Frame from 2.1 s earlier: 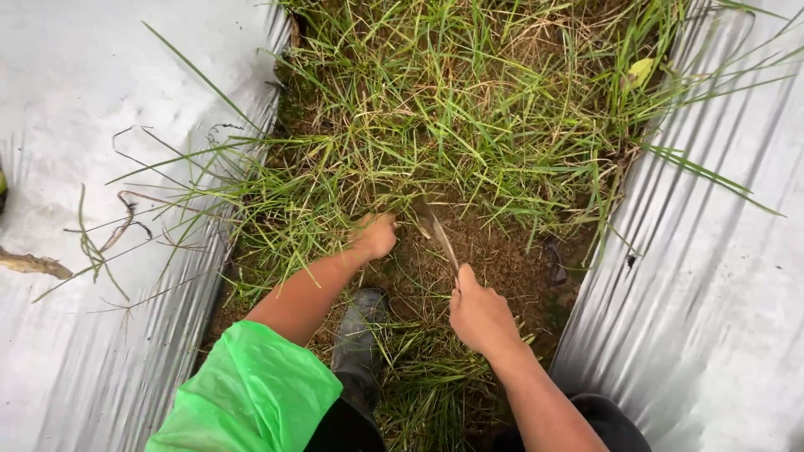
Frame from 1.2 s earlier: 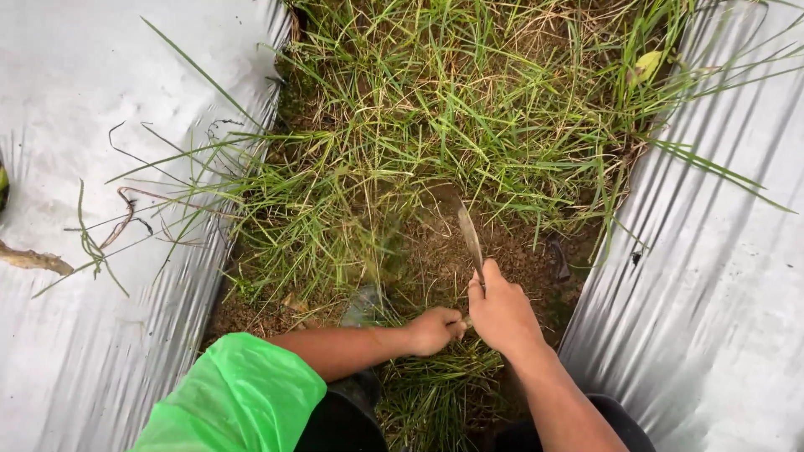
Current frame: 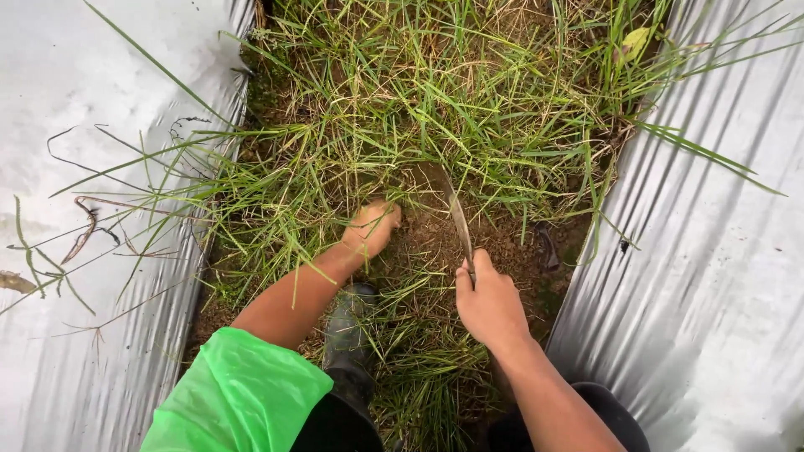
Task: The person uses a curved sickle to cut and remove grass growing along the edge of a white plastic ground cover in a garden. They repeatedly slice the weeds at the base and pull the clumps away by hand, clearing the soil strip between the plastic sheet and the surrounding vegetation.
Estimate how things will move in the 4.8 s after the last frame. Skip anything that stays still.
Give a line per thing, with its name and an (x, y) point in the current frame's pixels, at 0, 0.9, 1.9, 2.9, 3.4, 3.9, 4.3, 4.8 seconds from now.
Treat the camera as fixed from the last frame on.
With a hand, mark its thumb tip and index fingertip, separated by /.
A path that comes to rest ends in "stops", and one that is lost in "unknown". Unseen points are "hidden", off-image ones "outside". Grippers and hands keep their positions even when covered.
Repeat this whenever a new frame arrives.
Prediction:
curved sickle with wooden handle: (467, 247) (460, 248) (464, 240) (479, 235) (461, 246) (462, 279) (472, 269) (436, 257)
left hand: (399, 225)/(391, 222) (419, 260)/(418, 258) (413, 226)/(415, 231) (414, 204)/(420, 191) (407, 202)/(401, 215) (399, 214)/(395, 225) (452, 298)/(446, 308) (365, 233)/(358, 222)
right hand: (460, 272)/(457, 281) (452, 277)/(450, 278) (451, 268)/(448, 259) (466, 257)/(460, 252) (454, 274)/(449, 271) (457, 313)/(459, 319) (466, 297)/(455, 299) (430, 282)/(432, 270)

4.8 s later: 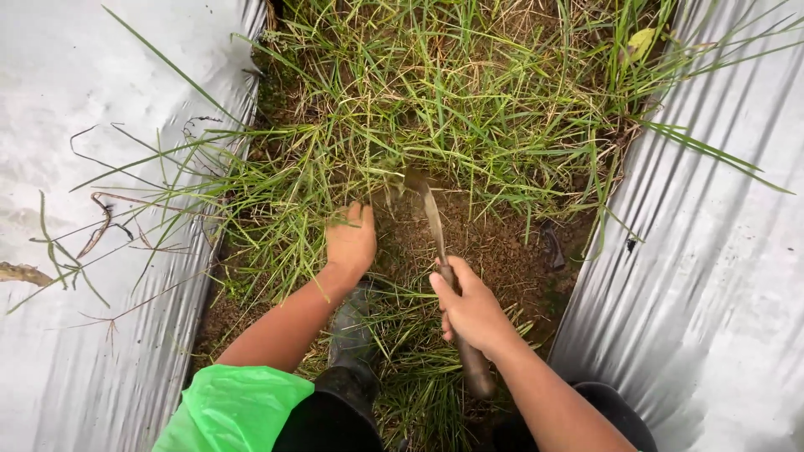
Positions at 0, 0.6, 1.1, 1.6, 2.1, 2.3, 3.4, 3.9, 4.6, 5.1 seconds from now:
left hand: (371, 233)/(364, 222) (363, 224)/(359, 220) (361, 211)/(356, 207) (361, 211)/(356, 210) (363, 215)/(362, 217) (364, 220)/(361, 224) (362, 225)/(362, 220) (408, 284)/(402, 281) (356, 226)/(357, 221) (372, 285)/(396, 280)
right hand: (436, 279)/(437, 268) (422, 287)/(432, 259) (427, 284)/(439, 252) (430, 287)/(436, 248) (433, 285)/(435, 247) (436, 284)/(440, 247) (437, 287)/(437, 256) (456, 284)/(450, 262) (435, 284)/(435, 262) (452, 288)/(449, 265)

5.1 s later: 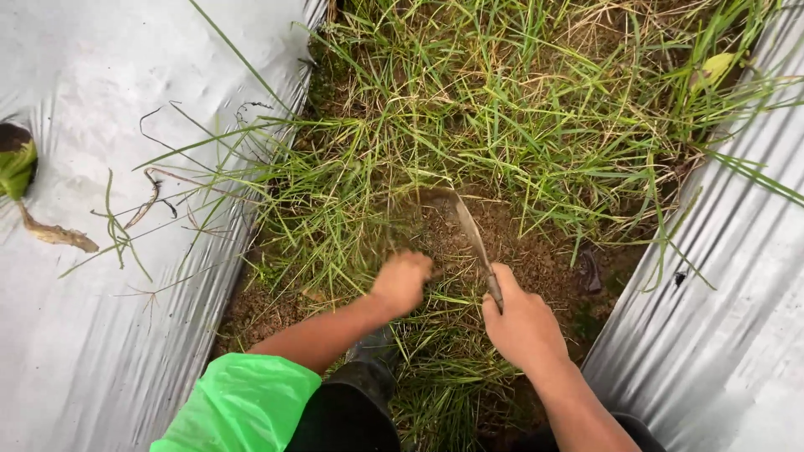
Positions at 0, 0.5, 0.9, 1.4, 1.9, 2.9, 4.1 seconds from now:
curved sickle with wooden handle: (486, 267) (469, 270) (458, 270) (450, 271) (453, 269) stops
left hand: (400, 285)/(424, 283) (372, 235)/(377, 221) (365, 229)/(370, 218) (366, 229)/(372, 219) (375, 221)/(371, 220) stops
right hand: (488, 301)/(486, 277) (470, 306)/(466, 294) (457, 307)/(458, 298) (452, 307)/(452, 292) (449, 303)/(456, 279) (461, 300)/(467, 277) (455, 296)/(460, 276)

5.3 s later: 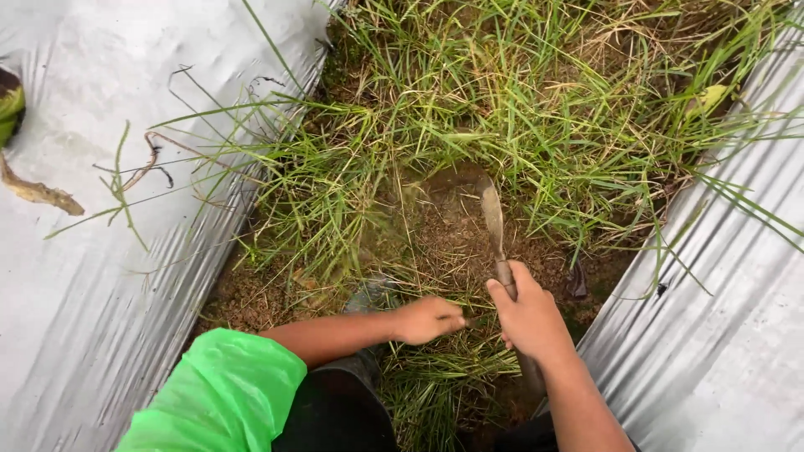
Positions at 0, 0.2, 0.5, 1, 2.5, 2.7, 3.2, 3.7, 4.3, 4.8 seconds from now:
curved sickle with wooden handle: (500, 255) (503, 255) (515, 237) (519, 228) (511, 247) (510, 250) (512, 245) (511, 246) (527, 240) (519, 237)
left hand: (462, 319)/(446, 333) (467, 302)/(442, 320) (474, 236)/(446, 244) (441, 190)/(446, 182) (431, 181)/(426, 184) (436, 179)/(430, 180) (436, 182)/(430, 189) (433, 182)/(431, 186) (445, 221)/(451, 213) (412, 187)/(435, 164)
right hand: (491, 285)/(495, 276) (492, 286)/(499, 275) (500, 277)/(509, 266) (502, 271)/(513, 253) (496, 276)/(493, 283) (496, 278)/(492, 287) (500, 278)/(500, 287) (502, 278)/(501, 285) (508, 272)/(512, 273) (503, 271)/(503, 272)

